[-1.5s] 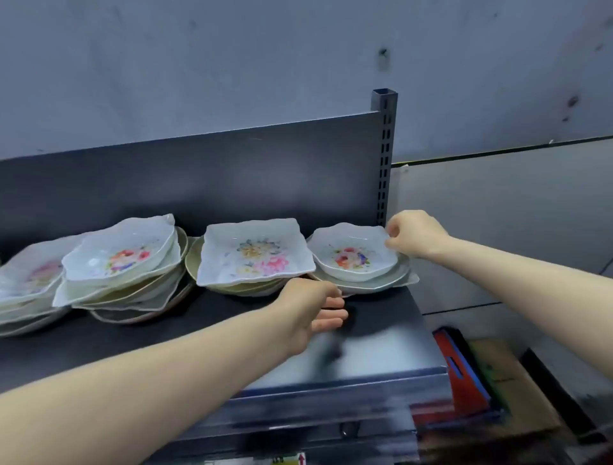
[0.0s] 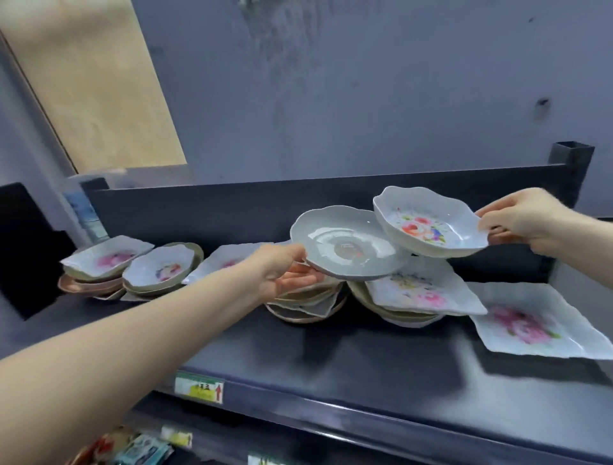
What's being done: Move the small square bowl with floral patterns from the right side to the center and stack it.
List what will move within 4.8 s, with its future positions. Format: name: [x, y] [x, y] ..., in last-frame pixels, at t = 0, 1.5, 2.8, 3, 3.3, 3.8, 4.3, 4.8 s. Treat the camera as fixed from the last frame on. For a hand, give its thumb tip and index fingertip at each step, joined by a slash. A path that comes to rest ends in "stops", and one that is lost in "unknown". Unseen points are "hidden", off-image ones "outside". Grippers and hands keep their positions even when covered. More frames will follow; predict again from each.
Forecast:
white scalloped floral bowl: [429, 222] [378, 244] [412, 249] [397, 246] [369, 247] [337, 234] [366, 238] [409, 263]
gray scalloped plate: [350, 243] [212, 259] stops
white square floral plate: [423, 287] [423, 287] [517, 317] stops
white scalloped floral bowl: hidden hidden [420, 289] [420, 289] [420, 289] [400, 286] [408, 339] [409, 353]
light green scalloped plate: [393, 311] [393, 311] [393, 311] [393, 311] [393, 311] [391, 310] [397, 360] [394, 368]
left hand: [308, 261]/[316, 262] [340, 261]/[345, 257] [377, 265]/[381, 262] [364, 266]/[367, 262] [338, 269]/[342, 263] [300, 256]/[305, 250] [332, 255]/[336, 248] [374, 278]/[378, 273]
right hand: [486, 233]/[477, 224] [454, 242]/[451, 248] [597, 324]/[578, 324] [534, 295]/[517, 299] [458, 288]/[455, 289] [445, 287]/[435, 284] [459, 326]/[432, 308] [461, 265]/[460, 274]

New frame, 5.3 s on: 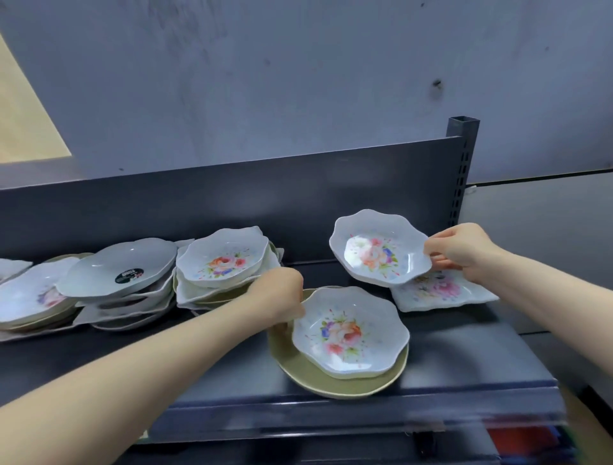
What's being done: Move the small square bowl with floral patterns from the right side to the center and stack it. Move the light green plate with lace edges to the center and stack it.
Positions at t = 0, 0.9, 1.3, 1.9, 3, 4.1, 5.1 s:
white scalloped floral bowl: [380, 248] [378, 251] [377, 261] [368, 250] [334, 271] hidden hidden
white scalloped floral bowl: [350, 331] [380, 280] [379, 299] [371, 282] [333, 293] hidden hidden
light green scalloped plate: [337, 357] [337, 357] [337, 357] [339, 339] [267, 251] [236, 216] [148, 219]
white scalloped floral bowl: hidden hidden hidden hidden [329, 344] [325, 266] [294, 282]
left hand: [294, 308]/[291, 313] [327, 231]/[336, 248] [328, 259]/[337, 261] [283, 356]/[287, 351] [212, 274]/[221, 262] [200, 234]/[203, 231] [110, 237]/[118, 234]
right hand: [430, 258]/[424, 254] [412, 250]/[393, 253] [412, 251]/[404, 257] [408, 247]/[398, 247] [364, 302]/[372, 307] [366, 259]/[359, 253] [273, 238]/[274, 240]

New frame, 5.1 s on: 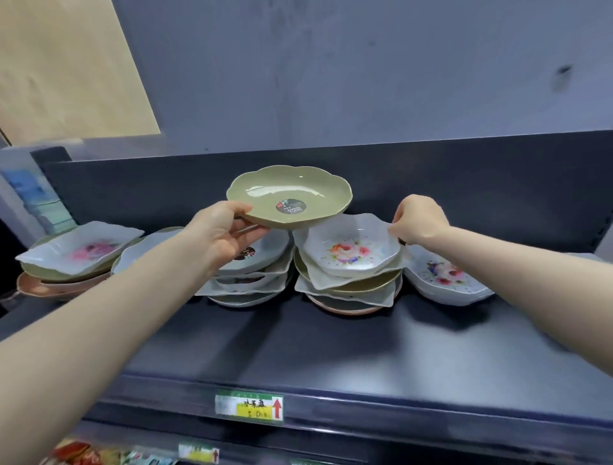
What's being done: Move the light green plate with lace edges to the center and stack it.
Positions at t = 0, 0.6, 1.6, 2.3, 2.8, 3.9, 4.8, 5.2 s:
light green scalloped plate: [289, 197] [334, 192] [329, 193] [450, 202] [517, 220] [463, 213] [285, 215] [287, 227]
white scalloped floral bowl: [349, 245] [463, 255] [452, 267] stops
white square floral plate: [345, 276] [345, 276] [354, 253] [550, 242] [600, 286] [561, 296] stops
light green scalloped plate: [351, 286] [351, 286] [351, 286] [351, 286] [351, 286] [351, 286] [373, 254] [354, 186]
left hand: [253, 212]/[256, 209] [297, 207]/[302, 205] [290, 213]/[290, 209] [405, 218]/[405, 215] [472, 236]/[467, 231] [419, 231]/[411, 223] [246, 230]/[250, 228] [250, 228]/[255, 229]
right hand: [402, 229]/[398, 231] [539, 268]/[535, 253] [412, 253]/[417, 252] outside outside [598, 261]/[596, 269] [430, 247]/[427, 249] [411, 203]/[410, 201]

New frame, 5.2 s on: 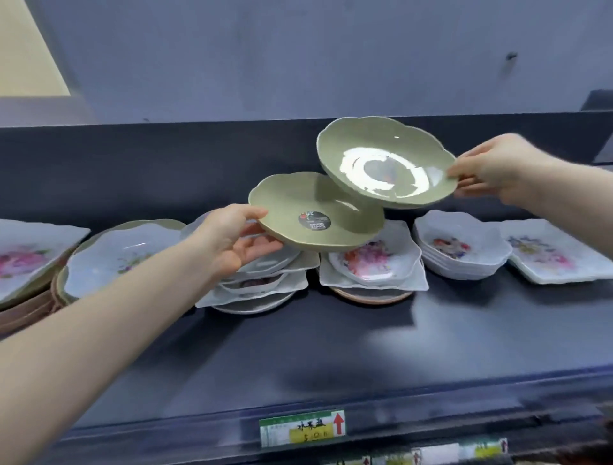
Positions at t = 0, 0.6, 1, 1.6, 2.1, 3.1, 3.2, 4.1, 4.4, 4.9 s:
light green scalloped plate: [314, 213] [319, 248] [304, 236] [354, 222] [365, 241] [375, 220] [390, 217] [486, 232] [490, 244] [451, 285]
light green scalloped plate: [386, 163] [325, 205] [311, 198] [368, 185] [379, 203] [396, 178] [414, 176] [518, 194] [517, 202] [481, 237]
white bowl with pink flowers: [374, 257] [374, 257] [369, 249] [473, 229] [467, 239] stops
white square floral plate: [375, 283] [375, 283] [375, 283] [375, 283] [375, 283] [449, 230] [482, 224] [540, 251] [545, 247] [545, 247]
gray scalloped plate: [374, 293] [374, 293] [374, 293] [374, 293] [374, 293] [374, 293] [374, 293] [374, 293] [374, 293] [373, 278]
left hand: [269, 217]/[273, 218] [274, 228]/[280, 217] [268, 219]/[268, 212] [321, 205]/[317, 197] [334, 223]/[325, 216] [341, 205]/[340, 200] [356, 205]/[355, 198] [466, 222]/[457, 216] [465, 237]/[463, 228] [429, 273]/[428, 255]
right hand: [448, 181]/[448, 179] [401, 187]/[402, 202] [431, 250]/[426, 254] [540, 233]/[530, 227] [523, 228]/[511, 231] [526, 233]/[541, 233] [566, 232]/[589, 230] outside [604, 231]/[589, 235] [485, 219]/[472, 241]

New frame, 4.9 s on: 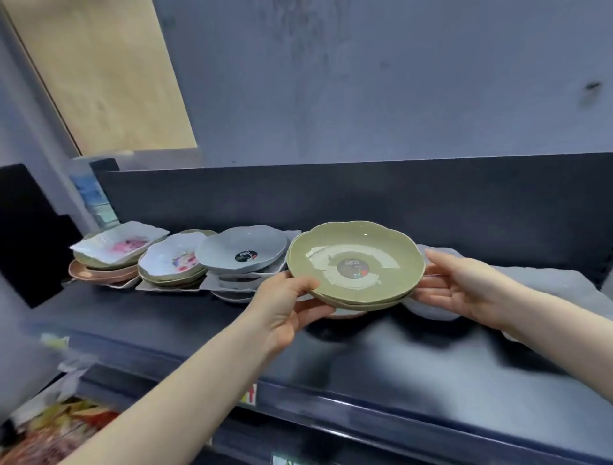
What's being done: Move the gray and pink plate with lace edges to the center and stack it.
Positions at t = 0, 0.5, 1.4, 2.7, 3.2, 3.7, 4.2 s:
gray scalloped plate: [241, 249] [241, 249] [241, 249] [264, 252] [352, 245] [332, 276] [324, 309]
light green scalloped plate: [356, 305] [248, 254] [259, 260] [163, 257] [212, 246] [230, 253] [247, 262]
light green scalloped plate: [355, 262] [250, 219] [265, 226] [162, 225] [212, 212] [233, 219] [250, 227]
gray scalloped plate: [336, 292] [335, 283] [350, 350] [307, 335] [307, 335] [307, 335] [333, 347]
pink scalloped plate: [338, 319] [337, 318] [336, 397] [298, 383] stops
left hand: [320, 287]/[322, 272] [222, 241]/[222, 235] [237, 243]/[241, 240] [136, 248]/[133, 243] [188, 235]/[190, 233] [205, 239]/[210, 234] [223, 247]/[225, 242]
right hand: [417, 255]/[405, 274] [376, 298]/[378, 311] [394, 353]/[396, 351] [290, 243]/[286, 247] [396, 237]/[388, 243] [372, 280]/[366, 288] [388, 348]/[379, 345]

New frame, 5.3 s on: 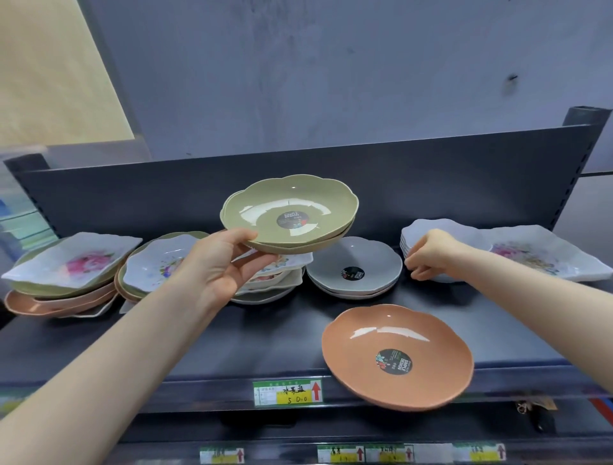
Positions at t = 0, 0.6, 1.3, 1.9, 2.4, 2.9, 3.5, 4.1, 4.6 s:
light green scalloped plate: [291, 248] [284, 256] [182, 271] [34, 264] [31, 261] [58, 258] [109, 247] [292, 224] [334, 239]
light green scalloped plate: [289, 210] [281, 220] [169, 235] [19, 228] [22, 228] [52, 225] [105, 213] [292, 191] [333, 207]
pink scalloped plate: [397, 357] [389, 350] [316, 278] [176, 284] [99, 346] [92, 350] stops
white scalloped floral bowl: [161, 263] [161, 263] [161, 263] [161, 263] [161, 263] [172, 267] [207, 247] [404, 224] [448, 239]
left hand: [261, 237]/[262, 233] [255, 248]/[254, 245] [144, 274]/[137, 266] outside outside [29, 252]/[23, 247] [77, 237]/[83, 232] [267, 213]/[268, 211] [309, 229]/[310, 227]
right hand: [421, 268]/[414, 267] [421, 314]/[414, 311] [357, 257]/[349, 256] [227, 264]/[219, 264] [140, 314]/[147, 293] [213, 251]/[213, 255] [247, 243]/[247, 248] [461, 239]/[455, 241] [502, 240]/[498, 246]

